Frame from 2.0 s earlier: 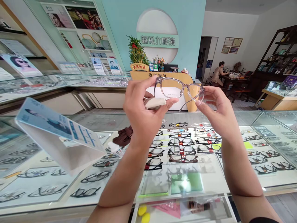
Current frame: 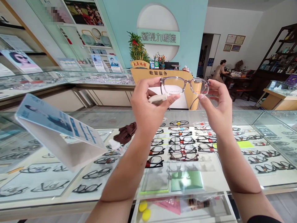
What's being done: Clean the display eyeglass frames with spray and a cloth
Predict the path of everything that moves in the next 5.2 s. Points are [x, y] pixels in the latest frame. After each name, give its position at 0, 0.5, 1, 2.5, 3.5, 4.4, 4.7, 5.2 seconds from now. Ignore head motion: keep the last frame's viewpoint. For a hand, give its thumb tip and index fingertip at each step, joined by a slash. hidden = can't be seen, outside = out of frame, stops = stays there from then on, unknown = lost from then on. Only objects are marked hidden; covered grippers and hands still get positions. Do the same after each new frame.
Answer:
beige cleaning cloth: [158, 98] [161, 100] [158, 99] [161, 99] [162, 102] [164, 102] stops
left hand: [178, 95]/[162, 80] [180, 95]/[163, 80] [176, 93]/[163, 81] [178, 95]/[159, 75] [179, 94]/[154, 71] [183, 95]/[160, 71] [184, 96]/[161, 73] [187, 102]/[160, 76]
right hand: [199, 95]/[203, 77] [199, 96]/[201, 78] [198, 96]/[206, 77] [194, 96]/[205, 74] [192, 95]/[208, 69] [219, 88]/[209, 75] [215, 87]/[208, 74] [218, 87]/[207, 77]

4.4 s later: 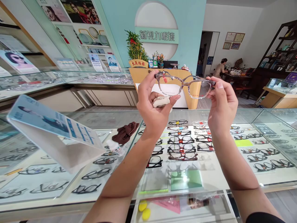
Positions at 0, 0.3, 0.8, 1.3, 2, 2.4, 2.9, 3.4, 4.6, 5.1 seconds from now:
clear-framed eyeglasses: [184, 85] [185, 86] [184, 88] [180, 90] [181, 92] [181, 89] [182, 104] [182, 120] [211, 158] [208, 158]
beige cleaning cloth: [161, 102] [162, 102] [163, 103] [160, 104] [166, 105] [166, 106] [167, 122] [169, 129] [173, 119] [173, 118]
left hand: [181, 94]/[157, 70] [181, 95]/[158, 71] [185, 101]/[156, 75] [183, 93]/[153, 74] [187, 98]/[155, 83] [174, 85]/[163, 81] [178, 83]/[178, 101] [188, 89]/[185, 109] [192, 114]/[182, 113] [192, 111]/[181, 112]
right hand: [217, 86]/[207, 73] [214, 85]/[206, 73] [216, 85]/[205, 75] [210, 86]/[199, 82] [203, 84]/[197, 90] [206, 87]/[195, 82] [181, 111]/[175, 92] [192, 115]/[180, 111] [213, 152]/[212, 153] [214, 153]/[213, 151]

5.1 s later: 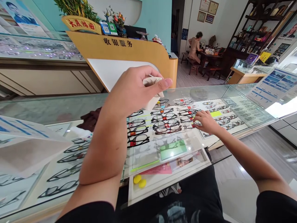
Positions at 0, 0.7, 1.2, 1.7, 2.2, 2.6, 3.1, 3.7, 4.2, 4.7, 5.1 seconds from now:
dark-framed eyeglasses: [187, 119] [189, 118] [187, 95] [144, 50] [148, 48] [150, 48] [158, 54] [159, 59] [171, 68] [175, 48] [173, 51]
beige cleaning cloth: [153, 90] [152, 90] [145, 85] [119, 63] [131, 60] [136, 61] [139, 63] [141, 70] [107, 50] [129, 63] [156, 77]
left hand: [173, 82]/[161, 85] [168, 82]/[160, 84] [169, 76]/[157, 82] [151, 51]/[150, 68] [160, 64]/[150, 67] [163, 67]/[151, 69] [167, 69]/[155, 75] [166, 71]/[154, 77] [129, 56]/[125, 60] [142, 66]/[141, 59] [164, 78]/[167, 77]
right hand: [194, 124]/[193, 123] [192, 118]/[191, 117] [192, 98]/[190, 99] [165, 67]/[148, 66] [161, 72]/[148, 61] [160, 65]/[150, 62] [159, 64]/[161, 71] [161, 68]/[167, 73] [172, 73]/[174, 77] [178, 54]/[180, 61] [174, 54]/[175, 60]

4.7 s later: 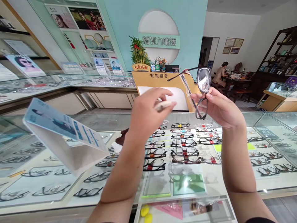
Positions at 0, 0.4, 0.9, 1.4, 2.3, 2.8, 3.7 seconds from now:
dark-framed eyeglasses: [202, 94] [199, 95] [210, 84] [216, 85] [201, 110] [204, 128] [190, 166]
beige cleaning cloth: [163, 106] [183, 114] [187, 118] [124, 181] outside outside outside
small white spray bottle: [116, 148] [116, 148] [116, 148] [119, 145] [122, 141] [150, 131] [159, 170]
left hand: [172, 101]/[172, 96] [189, 109]/[192, 108] [192, 111]/[190, 109] [130, 159]/[132, 153] [129, 142]/[126, 142] [153, 128]/[154, 128] [146, 151]/[162, 174]
right hand: [204, 93]/[205, 97] [201, 95]/[201, 97] [212, 84]/[213, 92] [217, 90]/[218, 90] [203, 104]/[200, 108] [202, 125]/[206, 125] [191, 168]/[193, 164]

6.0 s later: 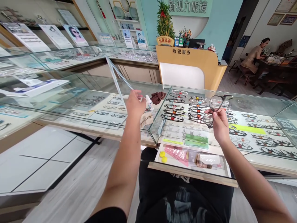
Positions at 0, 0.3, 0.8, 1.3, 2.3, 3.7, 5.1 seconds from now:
dark-framed eyeglasses: [214, 111] [213, 110] [219, 108] [212, 106] [224, 81] [223, 80] [227, 77]
beige cleaning cloth: [146, 119] [146, 119] [144, 118] hidden [215, 98] [210, 105] [209, 105]
left hand: [144, 101]/[141, 94] [146, 119]/[143, 118] [145, 111]/[142, 114] [170, 95]/[162, 99] [213, 78]/[207, 94] [226, 97]/[216, 94] [224, 100]/[221, 92]
right hand: [213, 111]/[214, 115] [212, 111]/[214, 114] [217, 109]/[219, 111] [214, 104]/[214, 109] [220, 78]/[219, 85] [225, 79]/[219, 85] [229, 76]/[221, 86]

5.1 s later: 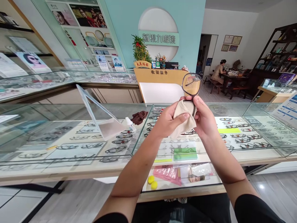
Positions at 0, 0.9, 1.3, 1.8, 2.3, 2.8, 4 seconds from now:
dark-framed eyeglasses: [191, 95] [187, 99] [180, 106] [179, 111] [179, 116] [180, 111] [180, 114]
beige cleaning cloth: [184, 118] [181, 117] [169, 111] [172, 111] [171, 112] [171, 113] [172, 116]
left hand: [191, 113]/[191, 106] [180, 99]/[184, 105] [162, 92]/[168, 102] [178, 100]/[173, 100] [169, 95]/[170, 104] [177, 110]/[174, 105] [183, 114]/[172, 104]
right hand: [192, 95]/[189, 102] [186, 100]/[185, 106] [180, 108]/[182, 114] [173, 114]/[178, 118] [173, 119]/[174, 121] [178, 111]/[183, 117] [176, 118]/[176, 118]

